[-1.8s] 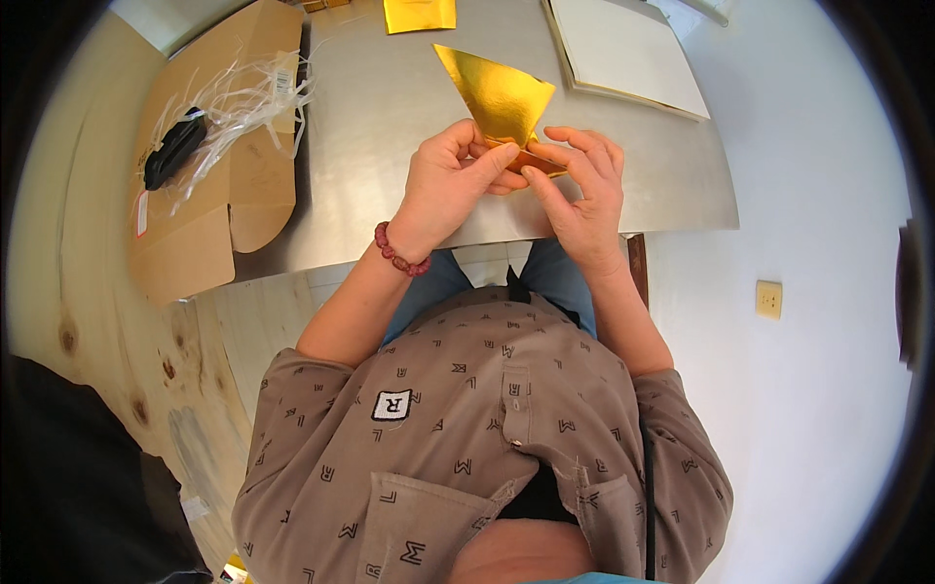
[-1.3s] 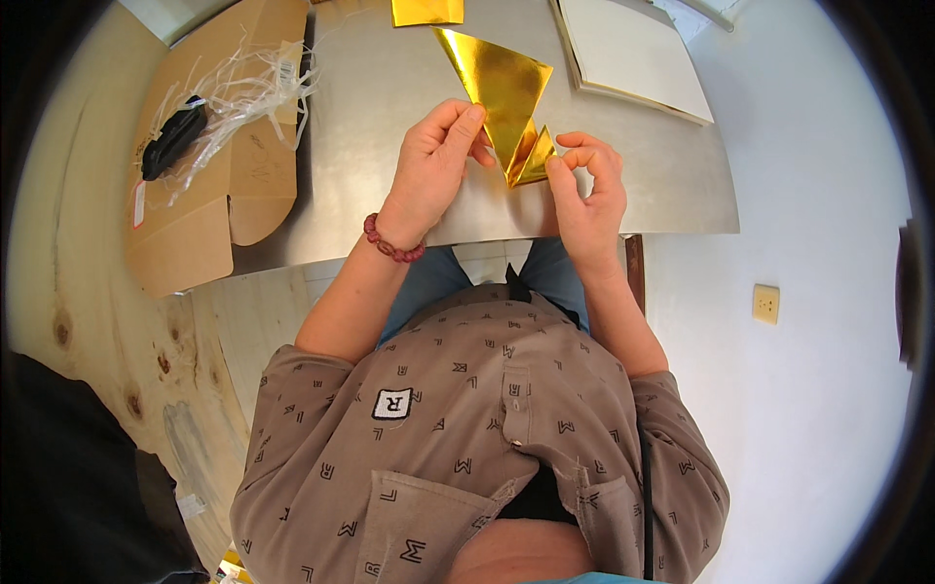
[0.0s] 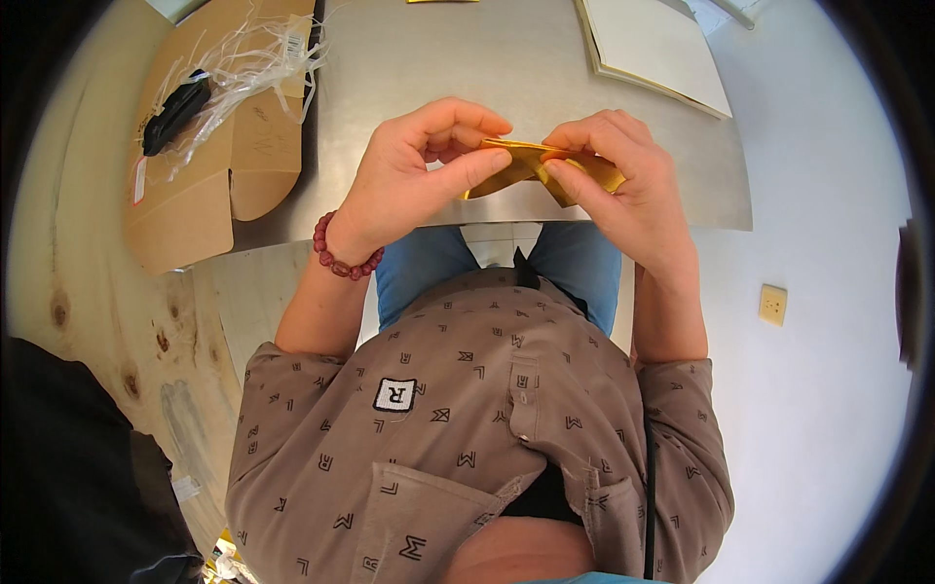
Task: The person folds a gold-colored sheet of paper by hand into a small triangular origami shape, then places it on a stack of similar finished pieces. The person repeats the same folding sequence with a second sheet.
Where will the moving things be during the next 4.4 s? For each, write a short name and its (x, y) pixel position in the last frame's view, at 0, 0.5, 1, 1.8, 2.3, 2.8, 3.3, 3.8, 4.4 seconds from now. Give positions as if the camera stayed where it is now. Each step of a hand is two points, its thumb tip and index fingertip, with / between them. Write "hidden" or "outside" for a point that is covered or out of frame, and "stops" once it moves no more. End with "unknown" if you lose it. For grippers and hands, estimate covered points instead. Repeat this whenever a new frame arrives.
folded gold foil paper: (532, 161) (519, 168) (502, 178) (516, 181) (516, 158) (501, 134) (535, 180) (535, 174) (524, 164)
left hand: (494, 161)/(504, 129) (492, 150)/(486, 146) (492, 158)/(478, 163) (498, 145)/(493, 153) (480, 104)/(470, 111) (490, 104)/(495, 129) (520, 174)/(512, 188) (519, 160)/(529, 170) (516, 130)/(518, 139)
right hand: (555, 165)/(558, 151) (533, 160)/(528, 141) (517, 165)/(516, 157) (527, 167)/(529, 162) (539, 149)/(546, 151) (511, 134)/(515, 108) (524, 119)/(525, 121) (548, 115)/(528, 126) (533, 137)/(535, 153)

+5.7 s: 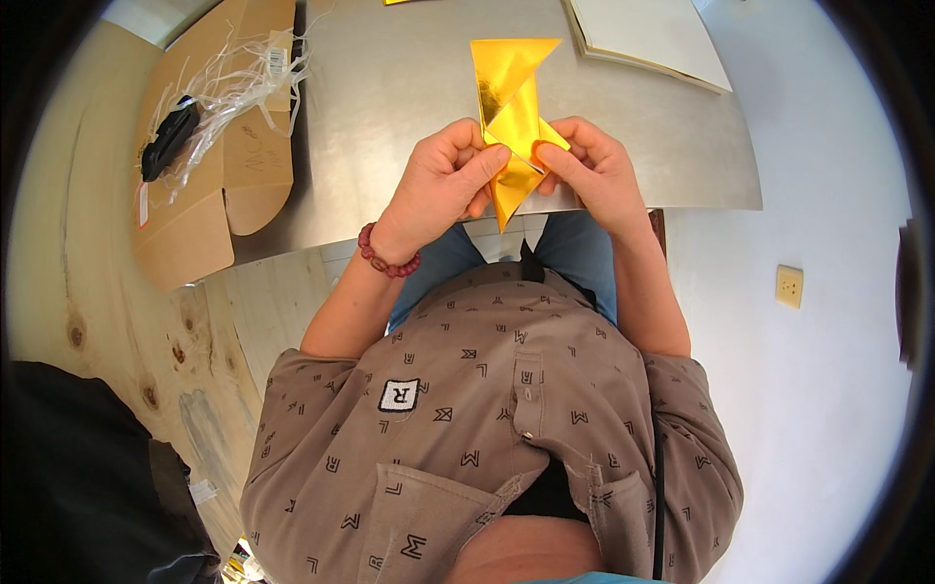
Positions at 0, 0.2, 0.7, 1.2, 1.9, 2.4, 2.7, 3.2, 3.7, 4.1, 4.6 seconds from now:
folded gold foil paper: (517, 126) (511, 123) (525, 119) (527, 116) (510, 104) (511, 118) stops
left hand: (504, 146)/(498, 162) (499, 141)/(492, 159) (485, 145)/(488, 135) (494, 166)/(499, 147) (502, 159)/(499, 155) (515, 165)/(497, 151) (494, 137)/(493, 130) (485, 129)/(499, 129) (482, 125)/(496, 124) stops
right hand: (542, 151)/(531, 142) (558, 161)/(538, 133) (556, 162)/(539, 144) (558, 161)/(542, 144) (553, 157)/(541, 141) (544, 157)/(551, 144) (541, 155)/(544, 135) (547, 143)/(542, 128) (549, 139)/(544, 130) (548, 138)/(546, 133) (566, 129)/(552, 129)

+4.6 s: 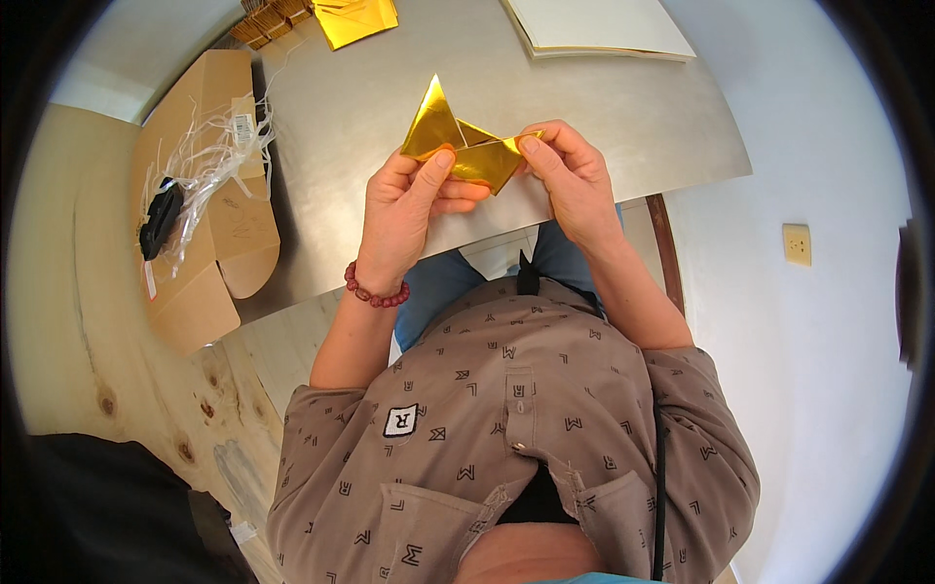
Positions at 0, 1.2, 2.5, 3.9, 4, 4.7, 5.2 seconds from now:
left hand: (440, 153)/(455, 149) (442, 154)/(455, 144) (439, 154)/(449, 145) (452, 164)/(459, 146) (451, 164)/(458, 146) (476, 160)/(471, 136) (492, 156)/(489, 145)

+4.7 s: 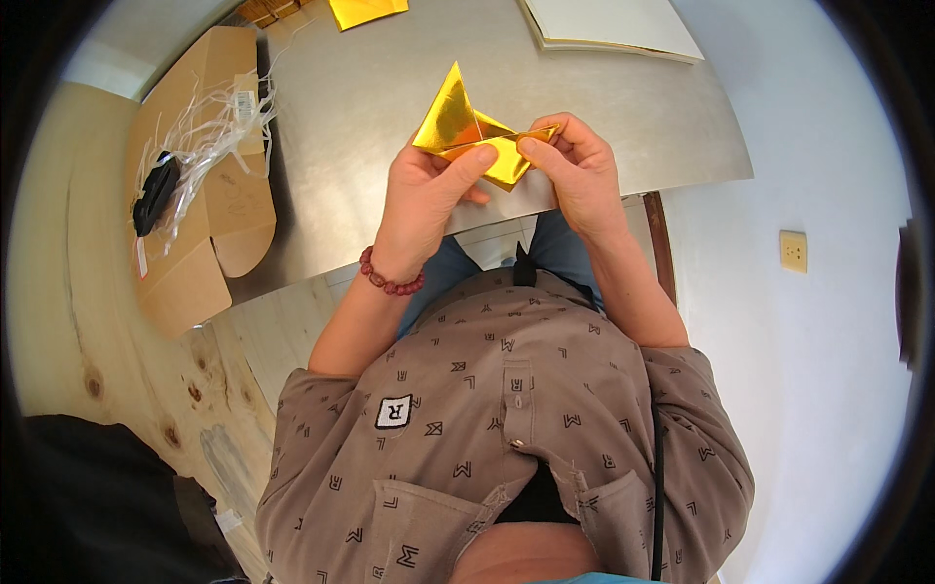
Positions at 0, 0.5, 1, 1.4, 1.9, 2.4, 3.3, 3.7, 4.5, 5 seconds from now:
folded gold foil paper: (476, 137) (471, 138) (468, 140) (471, 141) (466, 137) (480, 116) (479, 78) (486, 77) (488, 85) (480, 84)
left hand: (482, 145)/(478, 121) (498, 142)/(495, 131) (494, 145)/(489, 133) (497, 145)/(493, 133) (492, 140)/(491, 131) (499, 111)/(499, 103) (497, 69)/(493, 71) (505, 74)/(500, 71) (481, 104)/(489, 114) (469, 99)/(474, 97)
right hand: (520, 143)/(522, 133) (527, 140)/(523, 138) (529, 137)/(523, 142) (540, 128)/(530, 139) (524, 146)/(523, 146) (527, 120)/(521, 125) (524, 99)/(512, 97) (523, 109)/(507, 101) (522, 122)/(511, 109) (530, 114)/(509, 106)

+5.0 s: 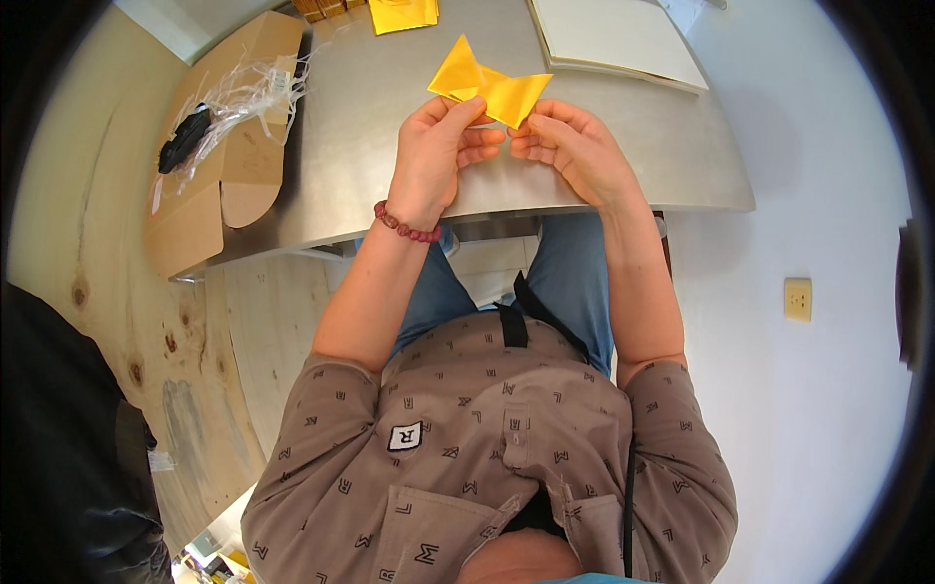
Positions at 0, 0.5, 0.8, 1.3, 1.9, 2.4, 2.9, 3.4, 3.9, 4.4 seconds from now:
folded gold foil paper: (486, 89) (478, 103) (488, 123) (496, 133) (499, 133) (495, 135) (476, 129) (494, 141) stops
left hand: (474, 100)/(480, 102) (473, 123)/(471, 132) (482, 144)/(479, 146) (447, 125)/(476, 129) (442, 127)/(476, 127) (444, 128)/(477, 130) (457, 133)/(466, 126) (516, 177)/(507, 148) (519, 182)/(507, 154) (516, 191)/(507, 165)
right hand: (530, 120)/(512, 114) (546, 127)/(554, 99) (507, 155)/(505, 127) (518, 153)/(528, 152) (526, 147)/(537, 151) (523, 160)/(527, 150) (539, 145)/(540, 123) (527, 161)/(527, 156) (522, 164)/(526, 169) (519, 166)/(530, 180)

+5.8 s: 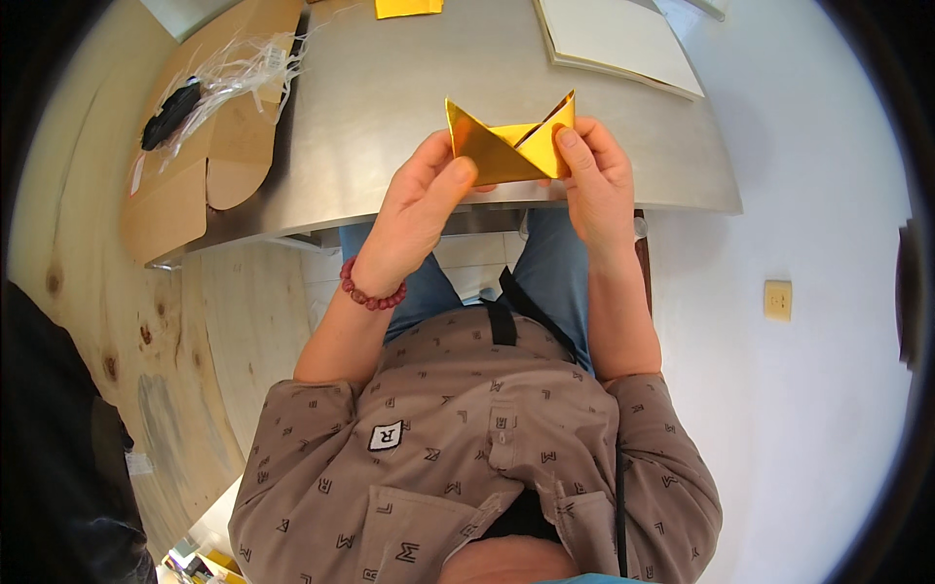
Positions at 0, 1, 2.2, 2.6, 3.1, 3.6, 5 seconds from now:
folded gold foil paper: (511, 152) (491, 143) (490, 154) (459, 119) (448, 96) (437, 55) (416, 2)
left hand: (455, 149)/(492, 136) (489, 160)/(488, 134) (518, 196)/(522, 198) (492, 158)/(499, 144) (387, 75)/(425, 69) (397, 29)/(421, 35) (392, 11)/(381, 1)
right hand: (564, 128)/(542, 126) (526, 157)/(542, 178) (544, 139)/(573, 174) (509, 142)/(510, 144) (497, 73)/(490, 81) (482, 40)/(477, 48) (439, 5)/outside

